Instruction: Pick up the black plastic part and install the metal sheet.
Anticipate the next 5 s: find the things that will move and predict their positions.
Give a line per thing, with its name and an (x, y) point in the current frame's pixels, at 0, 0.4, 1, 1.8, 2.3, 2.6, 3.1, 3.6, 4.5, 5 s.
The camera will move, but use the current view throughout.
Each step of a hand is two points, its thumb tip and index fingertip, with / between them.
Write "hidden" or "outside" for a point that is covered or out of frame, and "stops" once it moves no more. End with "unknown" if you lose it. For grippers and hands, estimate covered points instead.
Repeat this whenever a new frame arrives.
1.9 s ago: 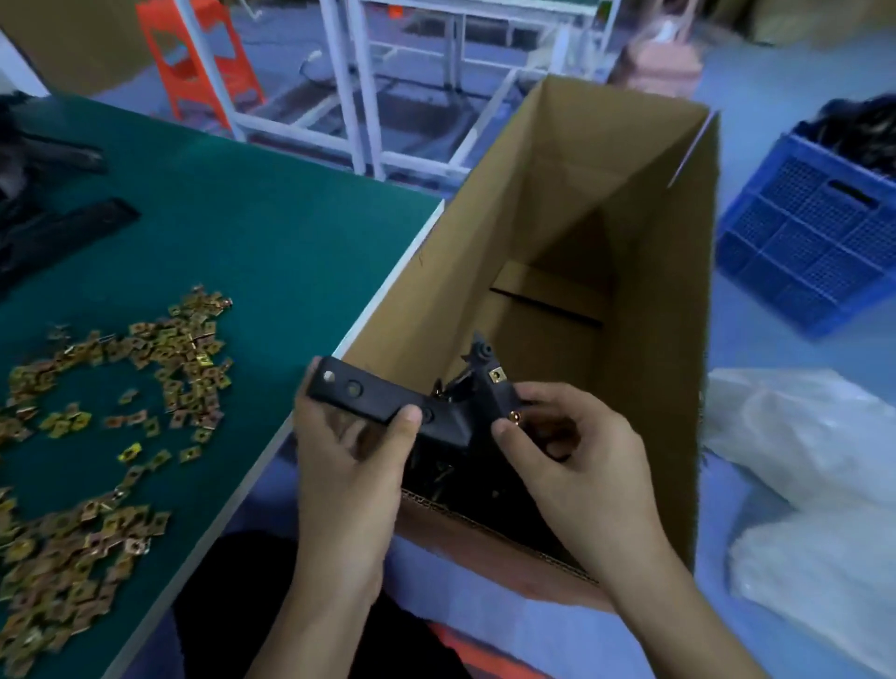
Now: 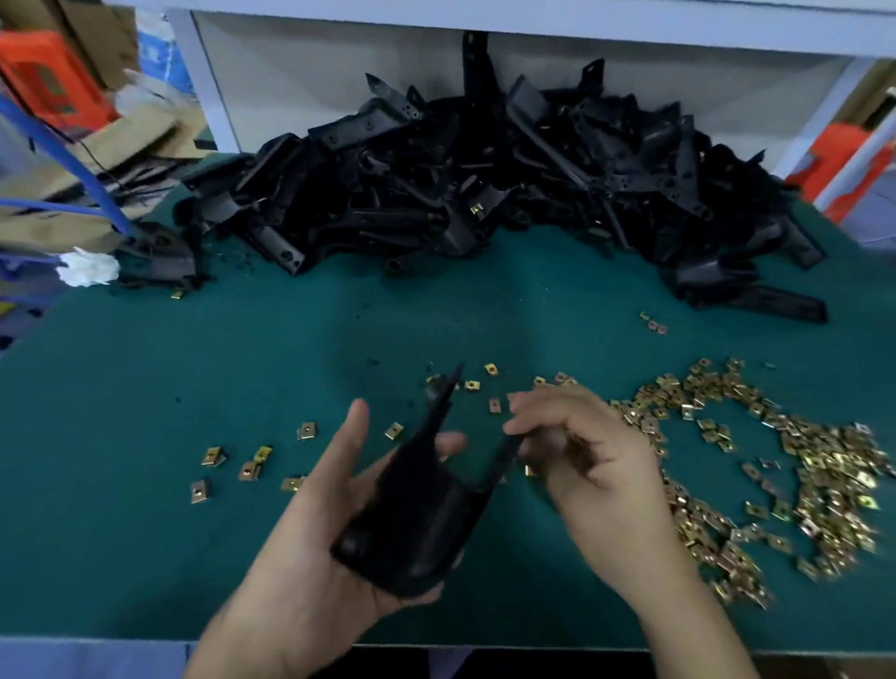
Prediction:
black plastic bracket: (417, 507) (585, 586) (575, 559) (496, 510) (480, 517) (484, 520) (486, 530) (497, 534) (509, 535) (507, 530)
small brass metal clip: hidden hidden hidden (749, 493) (624, 508) (572, 506) (564, 507) stops
right hand: (519, 442)/(508, 434) (588, 474)/(582, 464) (769, 501)/(806, 476) (756, 500)/(734, 481) (620, 515)/(618, 493) (572, 511)/(565, 484) (577, 521)/(560, 485) (582, 529)/(573, 492) (746, 510)/(743, 496) (744, 499)/(747, 484)

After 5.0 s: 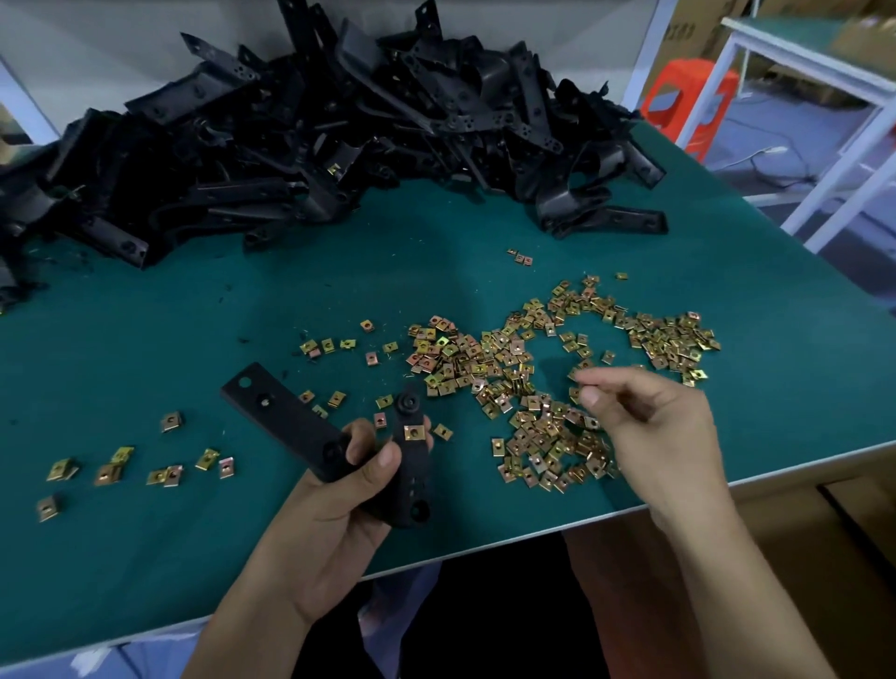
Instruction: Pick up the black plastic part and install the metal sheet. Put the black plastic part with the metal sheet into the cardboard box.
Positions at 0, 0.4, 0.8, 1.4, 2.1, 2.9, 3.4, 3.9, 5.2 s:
black plastic bracket: (357, 462) (350, 466) (346, 467) (349, 469) (422, 444) outside hidden hidden hidden
black plastic bracket: (595, 216) (595, 216) (595, 216) (595, 216) (595, 216) (595, 216) (595, 216) (595, 216) (477, 309)
small brass metal clip: (414, 433) (401, 427) (400, 429) (400, 429) (484, 410) outside hidden hidden hidden
small brass metal clip: (577, 381) (418, 474) (418, 480) (414, 484) (491, 465) hidden hidden hidden hidden
left hand: (403, 452)/(356, 468) (397, 464)/(357, 459) (394, 464)/(355, 460) (396, 460)/(354, 462) (416, 447)/(377, 373) outside (805, 460)/(845, 423) (401, 348)/(422, 326) (425, 327)/(453, 336)
right hand: (581, 389)/(575, 374) (426, 481)/(421, 462) (417, 481)/(422, 453) (412, 499)/(420, 455) (487, 465)/(485, 419) outside outside (567, 311)/(585, 270) (488, 386)/(464, 325)

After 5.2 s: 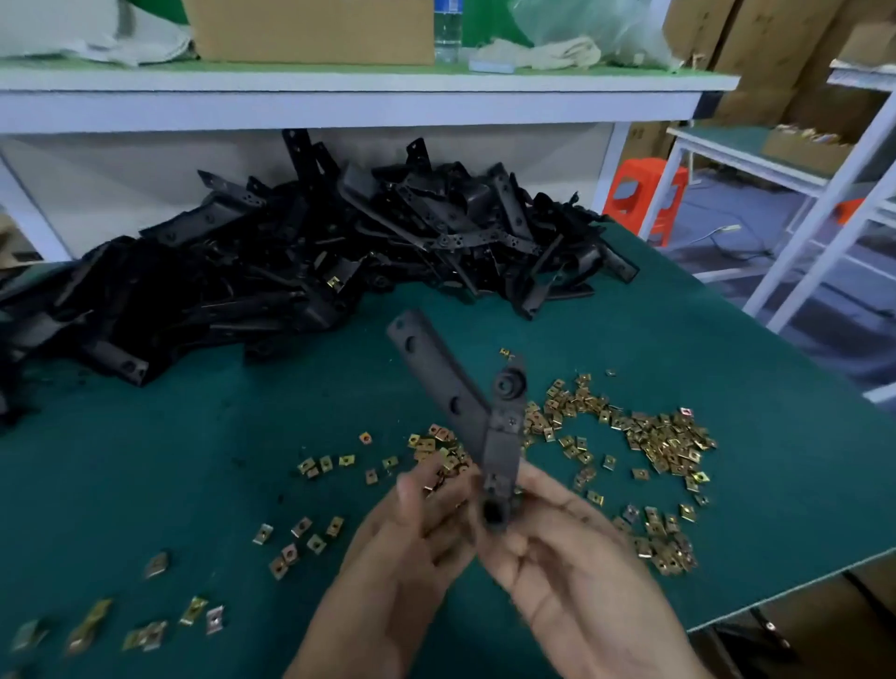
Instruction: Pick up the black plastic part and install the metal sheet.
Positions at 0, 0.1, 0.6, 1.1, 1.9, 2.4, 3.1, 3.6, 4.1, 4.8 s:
black plastic bracket: (476, 420) (408, 470) (338, 576) (362, 573) (369, 566) (377, 564) (381, 577) (384, 588) (367, 574) (376, 568)
small brass metal clip: hidden hidden hidden (565, 521) (530, 526) (468, 565) (456, 565) (451, 588) (425, 557) (435, 558)
left hand: (431, 470)/(455, 459) (444, 520)/(470, 495) (389, 576)/(375, 553) (415, 590)/(404, 561) (414, 579)/(406, 553) (419, 583)/(410, 555) (435, 614)/(412, 580) (452, 640)/(433, 573) (421, 593)/(397, 578) (421, 587)/(404, 567)
right hand: (497, 533)/(469, 464) (442, 590)/(412, 536) (553, 555)/(557, 518) (573, 520)/(558, 509) (534, 527)/(546, 528) (471, 574)/(459, 561) (458, 579)/(451, 533) (461, 605)/(453, 550) (534, 529)/(531, 504) (553, 532)/(551, 523)

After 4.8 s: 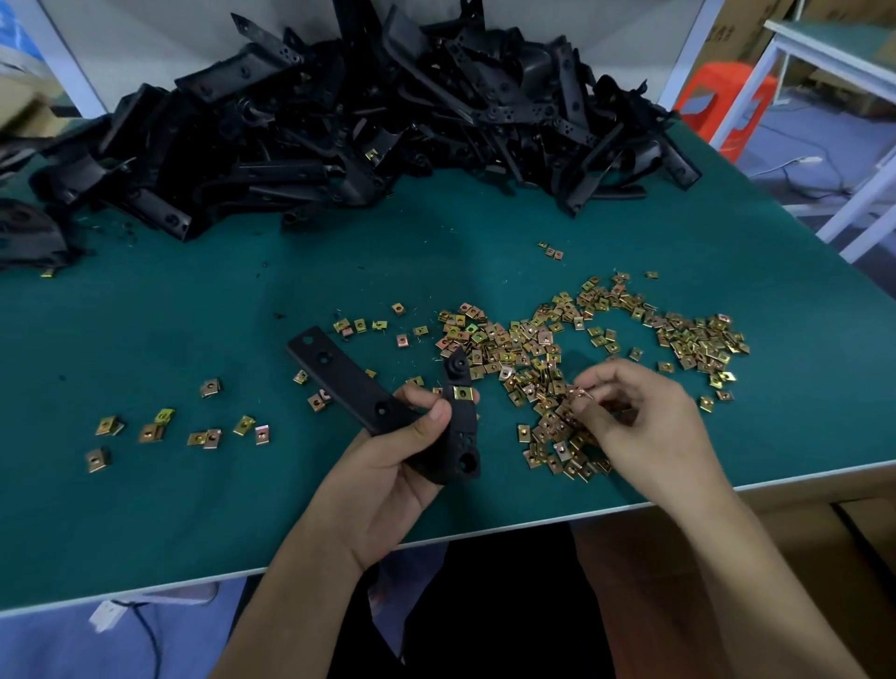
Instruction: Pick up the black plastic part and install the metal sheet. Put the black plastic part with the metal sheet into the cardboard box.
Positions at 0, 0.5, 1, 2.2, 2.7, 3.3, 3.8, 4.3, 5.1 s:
black plastic bracket: (403, 417) (403, 417) (404, 419) (469, 406) outside hidden hidden hidden hidden
black plastic bracket: hidden hidden hidden hidden hidden hidden hidden (295, 205) (335, 187)
small brass metal clip: (463, 393) (463, 393) (466, 391) (538, 380) outside hidden hidden hidden hidden
small brass metal clip: (575, 392) (585, 392) (483, 438) (547, 432) outside hidden hidden hidden hidden
left hand: (449, 415)/(434, 398) (448, 414)/(434, 400) (458, 419)/(444, 404) (466, 407)/(432, 346) outside (892, 541)/outside (398, 299)/(419, 263) (322, 308)/(331, 272) (304, 235)/(354, 255)
right hand: (573, 399)/(573, 389) (591, 390)/(583, 390) (489, 446)/(484, 436) (544, 430)/(547, 375) outside outside (425, 268)/(435, 227) (266, 217)/(285, 199) (398, 176)/(385, 181)

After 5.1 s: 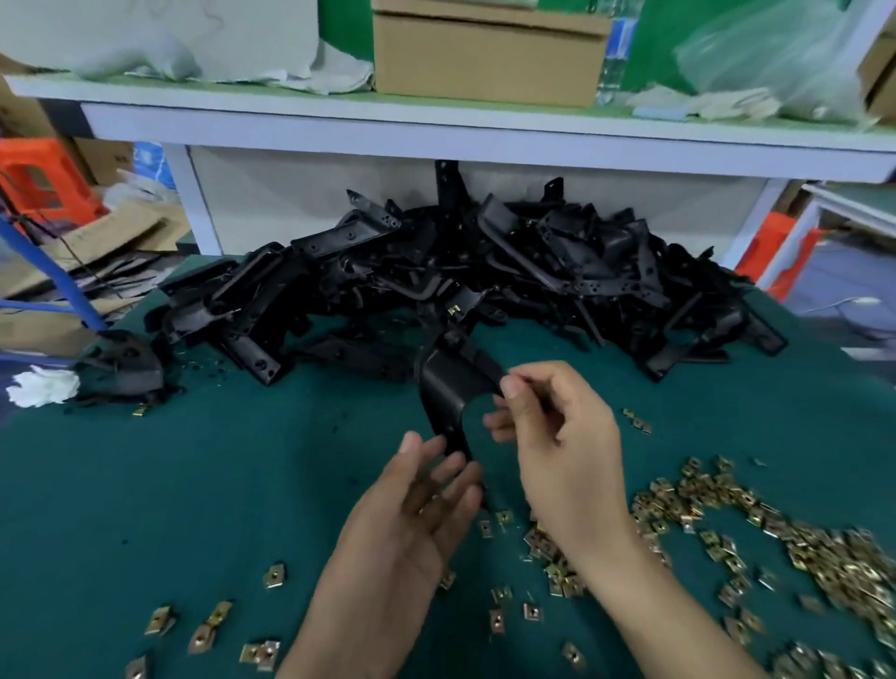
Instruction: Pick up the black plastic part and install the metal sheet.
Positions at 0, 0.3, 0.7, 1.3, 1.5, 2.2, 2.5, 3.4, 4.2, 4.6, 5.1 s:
black plastic bracket: (451, 385) (495, 514) (493, 669) (505, 672) outside outside outside outside outside stops
small brass metal clip: hidden hidden hidden (684, 610) (661, 656) outside outside (595, 672) outside stops
small brass metal clip: hidden hidden hidden hidden hidden hidden hidden hidden outside (772, 655) (774, 646)
left hand: (421, 444)/(455, 446) (476, 496)/(508, 494) outside/(513, 655) (566, 663)/(519, 678) (595, 671)/outside outside outside outside/(537, 674) outside outside outside
right hand: (517, 379)/(504, 385) (558, 551)/(545, 543) (664, 637)/(680, 573) (694, 614)/(670, 584) (658, 666)/(647, 619) outside/(664, 650) outside (744, 660)/(736, 634) outside (756, 659)/(755, 650) (768, 653)/(780, 659)

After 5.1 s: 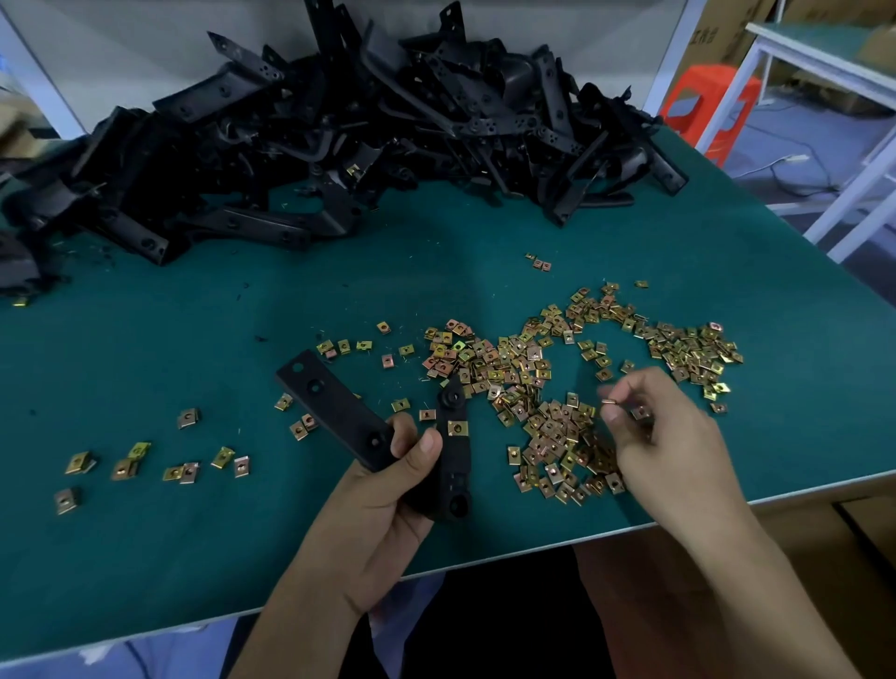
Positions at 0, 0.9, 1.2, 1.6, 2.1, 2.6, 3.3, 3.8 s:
black plastic bracket: (395, 448) (389, 449) (384, 449) (386, 451) (385, 454) (392, 451) (445, 449) (724, 490)
small brass metal clip: (458, 428) (452, 426) (448, 422) (446, 421) (444, 425) (456, 426) (513, 440) (816, 514)
small brass metal clip: (609, 402) (513, 442) (486, 459) (464, 467) (454, 474) (459, 474) hidden hidden
left hand: (442, 444)/(401, 458) (438, 445)/(401, 457) (431, 437)/(396, 455) (428, 434)/(398, 457) (429, 440)/(397, 461) (446, 444)/(401, 460) (498, 451)/(461, 458) (787, 513)/(743, 498)
right hand: (607, 410)/(610, 407) (520, 455)/(505, 434) (495, 451)/(483, 457) (471, 484)/(464, 446) (461, 494)/(458, 459) (449, 482)/(449, 465) (491, 482)/(514, 428) (769, 543)/(798, 500)

